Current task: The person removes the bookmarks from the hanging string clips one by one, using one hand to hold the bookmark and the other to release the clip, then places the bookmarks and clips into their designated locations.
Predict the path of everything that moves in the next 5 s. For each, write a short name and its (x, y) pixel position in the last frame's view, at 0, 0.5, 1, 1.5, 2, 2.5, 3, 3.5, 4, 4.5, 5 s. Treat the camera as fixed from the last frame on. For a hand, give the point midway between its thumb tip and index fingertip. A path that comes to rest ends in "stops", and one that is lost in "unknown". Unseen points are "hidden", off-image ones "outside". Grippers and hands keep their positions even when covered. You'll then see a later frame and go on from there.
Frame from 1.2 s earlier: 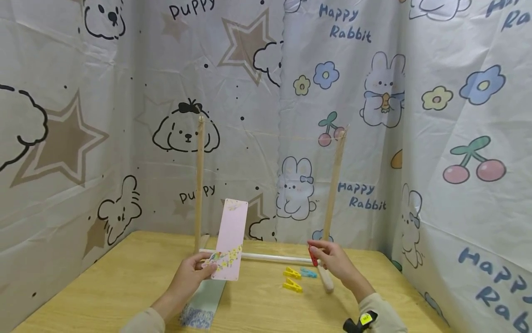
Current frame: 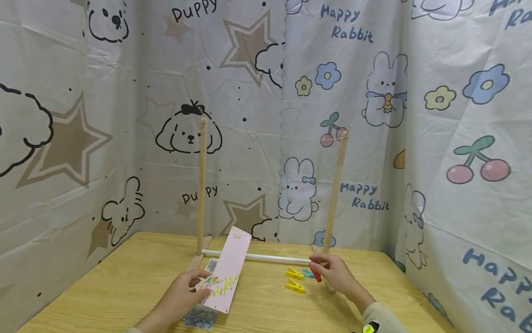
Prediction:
pink bookmark: (228, 269) (219, 279) (218, 285) (216, 292) (213, 295) stops
red clothespin: (316, 273) (316, 277) (317, 281) (318, 282) (318, 284) (316, 286) (316, 288) (317, 290) hidden hidden hidden
left hand: (214, 279) (206, 286) (205, 291) (203, 296) (201, 300) (201, 304) stops
right hand: (308, 258) (308, 263) (308, 267) (309, 267) (308, 269) (306, 271) (306, 273) (304, 273) (304, 276) stops

